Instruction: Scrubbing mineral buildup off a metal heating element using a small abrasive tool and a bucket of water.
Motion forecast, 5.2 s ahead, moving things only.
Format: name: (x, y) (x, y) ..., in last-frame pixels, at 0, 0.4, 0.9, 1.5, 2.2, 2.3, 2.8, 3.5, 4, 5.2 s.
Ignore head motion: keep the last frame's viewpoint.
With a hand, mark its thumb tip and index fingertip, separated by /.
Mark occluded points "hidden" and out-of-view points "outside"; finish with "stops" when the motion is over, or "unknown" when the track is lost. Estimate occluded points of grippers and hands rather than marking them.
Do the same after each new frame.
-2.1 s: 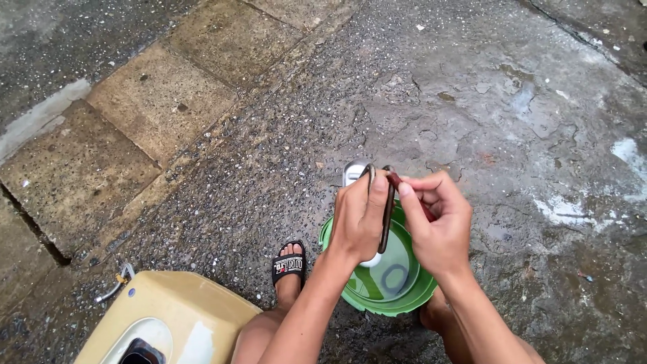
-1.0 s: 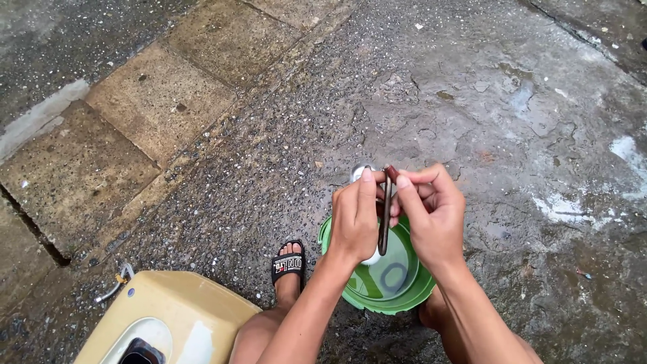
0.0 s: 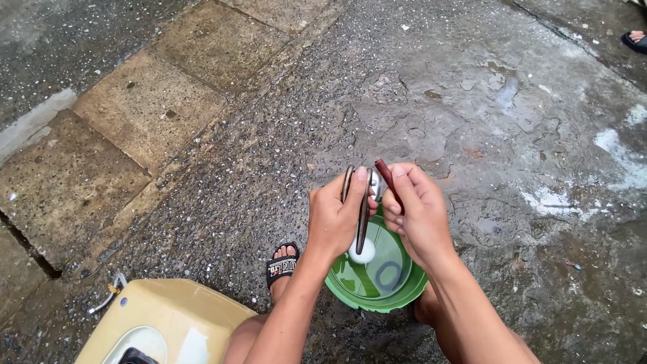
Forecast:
metal heating element: (364, 200) (339, 182) (365, 166) (359, 185) (350, 199) (357, 201) (411, 181) (361, 158) (359, 151) (367, 159)
small dark red abrasive stick: (389, 180) (399, 189) (411, 185) (404, 190) (372, 195) (388, 186) (423, 171) (400, 179) (377, 176) (371, 174)
left hand: (360, 171)/(371, 200) (373, 200)/(368, 191) (364, 209)/(367, 210) (328, 155)/(313, 141) (283, 159)/(320, 128) (286, 162)/(323, 124) (307, 178)/(355, 196) (370, 211)/(371, 188) (368, 195)/(358, 164) (368, 200)/(362, 169)
right hand: (398, 168)/(383, 171) (407, 168)/(382, 163) (393, 190)/(385, 174) (384, 201)/(372, 194) (367, 207)/(348, 208) (384, 200)/(358, 196) (441, 140)/(408, 165) (414, 157)/(383, 157) (379, 183)/(377, 162) (377, 179)/(376, 179)

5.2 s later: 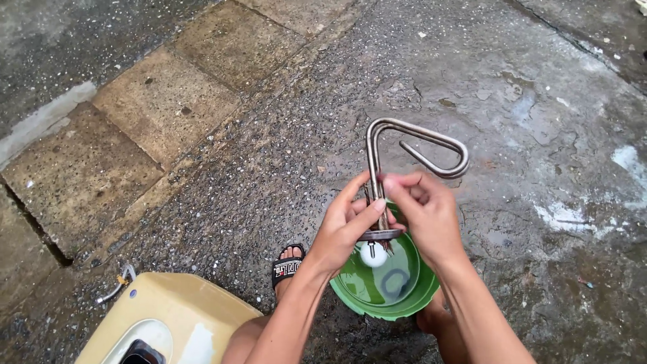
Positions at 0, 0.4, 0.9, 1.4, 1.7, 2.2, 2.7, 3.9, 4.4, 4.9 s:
metal heating element: (382, 164) (390, 173) (389, 170) (378, 171) (369, 171) (378, 184) (376, 179) (389, 157) (374, 155) (374, 149)
small dark red abrasive stick: (384, 179) (386, 179) (384, 173) (386, 168) (381, 184) (418, 186) (405, 156) (386, 175) (370, 180) (408, 173)
left hand: (381, 204)/(376, 173) (385, 216)/(386, 175) (372, 208)/(381, 171) (353, 200)/(375, 172) (347, 197)/(373, 162) (349, 201)/(387, 183) (320, 177)/(393, 179) (372, 192)/(373, 190) (350, 182)/(360, 198) (381, 196)/(328, 176)
right hand: (390, 184)/(390, 184) (395, 185)/(396, 185) (391, 178)/(396, 181) (395, 173)/(398, 180) (389, 188)/(395, 192) (394, 173)/(400, 175) (417, 159)/(405, 151) (391, 183)/(380, 168) (377, 188)/(367, 176) (402, 169)/(400, 155)

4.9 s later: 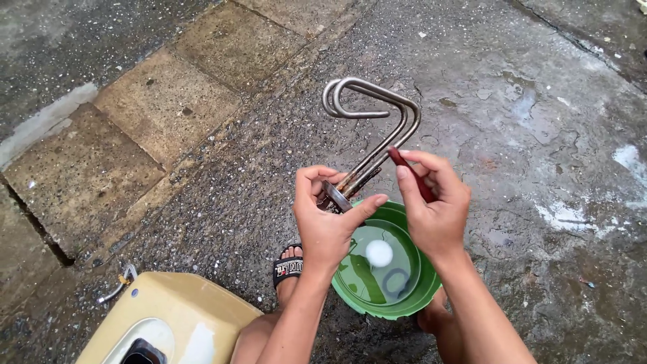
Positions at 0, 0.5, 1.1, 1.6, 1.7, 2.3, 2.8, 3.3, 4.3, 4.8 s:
metal heating element: (376, 147) (374, 132) (370, 133) (387, 144) (391, 146) (385, 145) (382, 145) (384, 149) (386, 153) (388, 154)
small dark red abrasive stick: (409, 172) (404, 171) (399, 167) (389, 169) (386, 170) (366, 182) (354, 200) (370, 186) (370, 181) (361, 192)
left hand: (382, 194)/(330, 174) (384, 192)/(320, 158) (370, 183)/(309, 160) (380, 190)/(340, 169) (374, 186)/(340, 173) (331, 162)/(341, 168) (317, 161)/(332, 173) (317, 162)/(334, 173) (328, 158)/(340, 177) (325, 156)/(339, 176)
right hand: (403, 168)/(402, 154) (393, 168)/(395, 153) (396, 165)/(385, 144) (391, 169)/(381, 155) (388, 169)/(375, 156) (366, 182)/(358, 175) (349, 197)/(340, 191) (369, 181)/(360, 177) (368, 175)/(358, 169) (357, 186)/(349, 183)

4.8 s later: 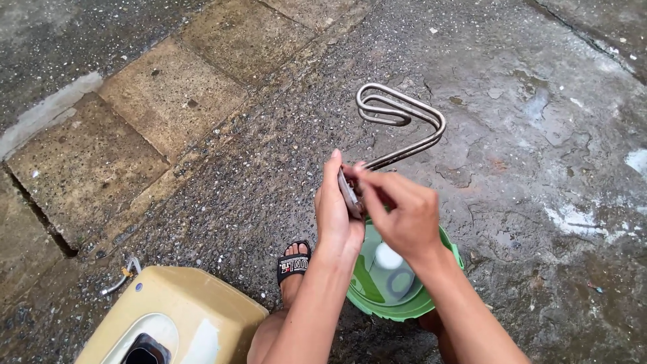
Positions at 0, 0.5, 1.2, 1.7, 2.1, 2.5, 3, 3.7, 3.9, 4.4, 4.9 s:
metal heating element: (398, 150) (400, 152) (396, 138) (392, 144) (386, 150) (391, 154) (393, 157) (377, 156) (376, 158) (379, 157) (393, 154)
small dark red abrasive stick: (370, 188) (373, 188) (381, 205) (388, 177) (391, 190) (390, 196) (395, 177) (409, 173) (408, 173) (442, 169) (409, 172)
left hand: (333, 151)/(347, 171) (336, 154)/(348, 172) (335, 159)/(351, 168) (350, 173)/(356, 175) (361, 187)/(365, 186) (363, 200)/(366, 193) (358, 192)/(367, 191) (317, 169)/(326, 174) (319, 169)/(325, 178) (327, 170)/(340, 179) (343, 167)/(357, 174)
right hand: (365, 182)/(358, 179) (368, 181)/(360, 178) (368, 196)/(358, 186) (385, 178)/(376, 167) (373, 197)/(363, 186) (377, 196)/(367, 187) (392, 179)/(386, 166) (406, 169)/(401, 157) (401, 167)/(395, 156) (435, 160)/(428, 149) (407, 177)/(408, 172)

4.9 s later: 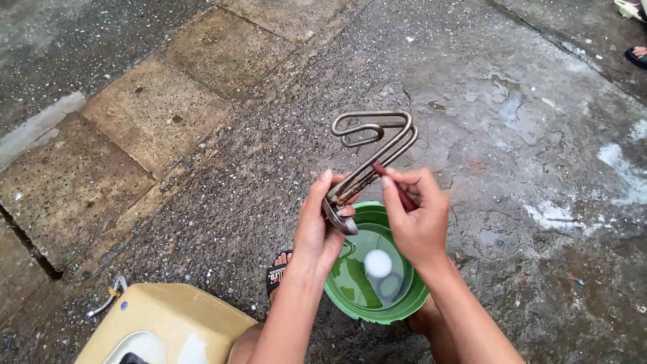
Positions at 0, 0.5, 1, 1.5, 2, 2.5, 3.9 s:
metal heating element: (372, 160) (372, 160) (368, 157) (379, 156) (361, 153) (362, 160) (390, 167)
small dark red abrasive stick: (386, 176) (371, 192) (381, 173) (363, 201) (376, 171) hidden (421, 138)
left hand: (324, 175)/(339, 181) (332, 180)/(340, 188) (336, 181)/(342, 188) (338, 177)/(344, 193) (322, 171)/(335, 182) (324, 173)/(334, 182) (350, 182)/(354, 174)
right hand: (385, 181)/(386, 176) (368, 194)/(371, 189) (387, 176)/(386, 180) (369, 203)/(373, 199) (380, 176)/(386, 178) (368, 190)/(371, 196) (428, 148)/(409, 144)

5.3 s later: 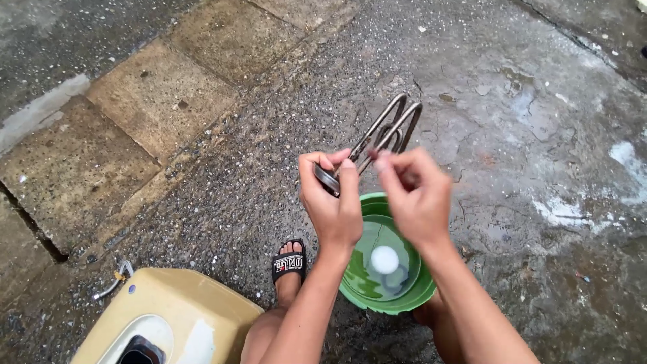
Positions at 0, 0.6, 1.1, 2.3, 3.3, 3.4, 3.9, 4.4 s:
metal heating element: (378, 136) (388, 138) (388, 139) (382, 143) (387, 150) (389, 151) (388, 146) (390, 135)
small dark red abrasive stick: (374, 155) (370, 174) (374, 165) (368, 196) (368, 191) (361, 206) (380, 172) (378, 155)
left hand: (346, 159)/(333, 172) (342, 160)/(333, 177) (336, 160)/(338, 174) (325, 163)/(331, 185) (335, 176)/(347, 186) (333, 174)/(351, 181) (337, 173)/(347, 186) (351, 175)/(349, 186)
right hand: (378, 162)/(377, 165) (377, 176)/(376, 183) (375, 171)/(373, 174) (358, 198)/(356, 195) (361, 193)/(361, 190) (364, 208)/(365, 208) (365, 176)/(368, 169) (376, 161)/(376, 160)

